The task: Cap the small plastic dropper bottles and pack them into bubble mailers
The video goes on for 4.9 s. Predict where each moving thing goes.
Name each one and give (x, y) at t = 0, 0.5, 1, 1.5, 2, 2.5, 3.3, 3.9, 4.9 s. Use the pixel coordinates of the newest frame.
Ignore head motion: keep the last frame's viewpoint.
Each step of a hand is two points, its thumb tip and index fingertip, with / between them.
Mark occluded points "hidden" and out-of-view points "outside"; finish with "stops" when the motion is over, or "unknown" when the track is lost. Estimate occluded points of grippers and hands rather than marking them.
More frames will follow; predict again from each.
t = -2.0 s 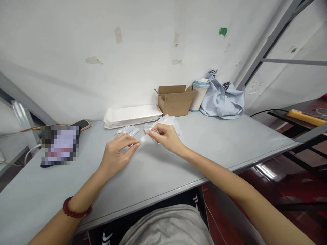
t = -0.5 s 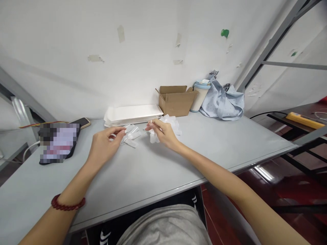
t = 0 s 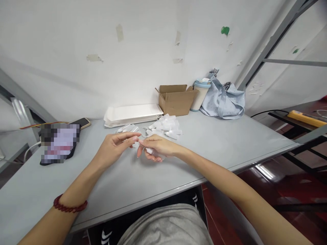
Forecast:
small translucent dropper bottle: (151, 151) (153, 148) (152, 149) (146, 137) (145, 139) (145, 139) (149, 135) (129, 130) hidden
left hand: (139, 137)/(141, 135) (138, 139)/(140, 141) (137, 139)/(137, 139) (132, 133)/(133, 135) (134, 135)/(134, 136) (135, 136)/(135, 139) (139, 140)/(138, 144) (128, 129)/(128, 131) (136, 134)/(138, 134)
right hand: (138, 140)/(140, 156) (142, 140)/(140, 152) (146, 150)/(139, 152) (143, 135)/(138, 137) (143, 137)/(134, 138) (143, 138)/(136, 141) (143, 141)/(146, 137) (148, 132)/(148, 125) (145, 137)/(145, 136)

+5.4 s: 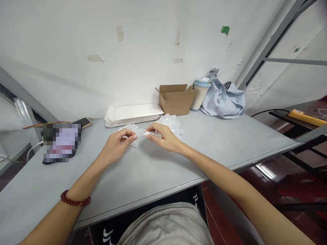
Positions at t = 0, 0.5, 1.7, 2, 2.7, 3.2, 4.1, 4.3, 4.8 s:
small translucent dropper bottle: (152, 135) (151, 136) (151, 143) (149, 138) (130, 125) hidden hidden hidden hidden
small translucent dropper bottle: hidden hidden hidden hidden hidden (150, 132) (146, 136) stops
left hand: (138, 136)/(136, 139) (138, 136)/(138, 140) (144, 144)/(143, 149) (142, 140)/(140, 144) (122, 129)/(122, 131) (127, 132)/(126, 128) (140, 137)/(142, 141) (139, 137)/(142, 140) (140, 138)/(142, 143)
right hand: (146, 135)/(147, 135) (147, 137)/(146, 137) (147, 146)/(149, 145) (145, 142)/(147, 141) (148, 135)/(146, 127) (150, 136)/(147, 136) (150, 136)/(149, 136) stops

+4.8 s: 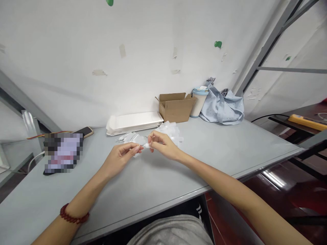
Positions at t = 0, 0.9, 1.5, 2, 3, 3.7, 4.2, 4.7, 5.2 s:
small translucent dropper bottle: (147, 146) (148, 147) (149, 153) (148, 155) (147, 149) (131, 139) hidden hidden hidden
small translucent dropper bottle: hidden hidden hidden hidden hidden (155, 139) (149, 141) (152, 135) (151, 133)
small translucent dropper bottle: hidden hidden hidden hidden hidden hidden hidden (154, 146) (150, 155)
left hand: (141, 147)/(143, 151) (143, 149)/(144, 154) (146, 154)/(146, 162) (146, 155)/(146, 163) (144, 151)/(141, 158) (126, 142)/(127, 138) (138, 145)/(141, 141) (145, 150)/(147, 144) (143, 147)/(144, 141)
right hand: (151, 144)/(150, 144) (152, 146)/(151, 146) (151, 152)/(153, 151) (150, 153)/(153, 153) (151, 148)/(150, 147) (157, 146)/(155, 142) (153, 140)/(149, 141) (153, 133)/(149, 134) (152, 132)/(148, 133)

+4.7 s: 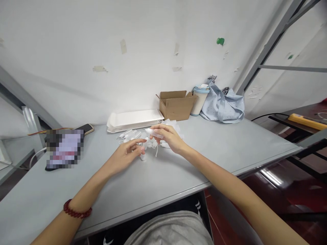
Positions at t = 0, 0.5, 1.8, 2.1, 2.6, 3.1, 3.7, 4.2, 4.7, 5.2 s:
small translucent dropper bottle: (152, 132) (152, 130) (146, 139) (146, 139) (145, 142) (144, 143) (143, 141) (130, 138) hidden hidden
small translucent dropper bottle: (154, 143) (150, 152) (150, 152) (150, 152) (150, 152) (150, 152) (150, 152) (151, 152) (161, 152) (161, 152)
small translucent dropper bottle: hidden (156, 150) (156, 150) (156, 150) (156, 150) (156, 150) (156, 150) (156, 150) (150, 141) (153, 138)
left hand: (146, 147)/(148, 142) (144, 144)/(145, 138) (137, 139)/(137, 141) (137, 139)/(137, 141) (139, 142)/(138, 148) (140, 143)/(139, 148) (138, 142)/(137, 145) (128, 138)/(127, 141) (131, 137)/(132, 138) (139, 144)/(140, 149)
right hand: (154, 130)/(150, 131) (153, 129)/(149, 130) (148, 137)/(145, 139) (148, 138)/(145, 139) (147, 141)/(145, 142) (146, 142)/(145, 142) (144, 143)/(142, 139) (152, 150)/(148, 149) (151, 143)/(145, 141) (150, 139)/(146, 136)

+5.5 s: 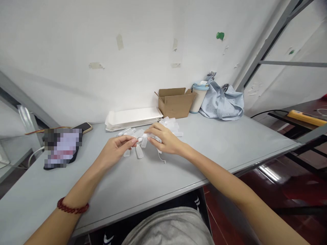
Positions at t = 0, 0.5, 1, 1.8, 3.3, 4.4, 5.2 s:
small translucent dropper bottle: (159, 150) (159, 150) hidden hidden (148, 137) (145, 138) (145, 140)
small translucent dropper bottle: (150, 136) (146, 138) (144, 139) (144, 143) (130, 135) hidden hidden
left hand: (137, 140)/(138, 144) (138, 140)/(138, 144) (139, 140)/(138, 146) (140, 143)/(138, 150) (137, 138)/(136, 134) (137, 139)/(138, 140) (137, 141)/(138, 145)
right hand: (149, 138)/(143, 136) (148, 140)/(144, 137) (148, 141)/(143, 139) (147, 144)/(142, 142) (150, 140)/(146, 136) (147, 142)/(146, 141) (148, 142)/(145, 143)

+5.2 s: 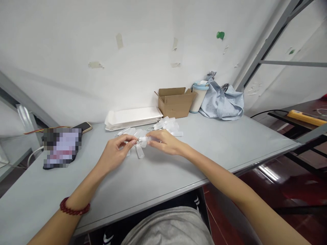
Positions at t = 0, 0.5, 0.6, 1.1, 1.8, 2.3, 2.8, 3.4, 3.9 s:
small translucent dropper bottle: (145, 140) (145, 140) (145, 140) (145, 144) (146, 145) (145, 142) (145, 146) (144, 144) (129, 136)
left hand: (137, 141)/(137, 145) (137, 140)/(138, 143) (138, 140)/(138, 143) (138, 145)/(140, 147) (140, 147)/(142, 150) (137, 139)/(139, 142) (141, 146)/(139, 152) (140, 143)/(138, 150) (125, 134)/(125, 138)
right hand: (148, 142)/(145, 143) (147, 142)/(145, 143) (147, 142)/(145, 143) (147, 145)/(148, 147) (147, 148)/(148, 150) (147, 143)/(146, 145) (145, 147)/(146, 150) (145, 146)/(146, 149) (153, 133)/(151, 129)

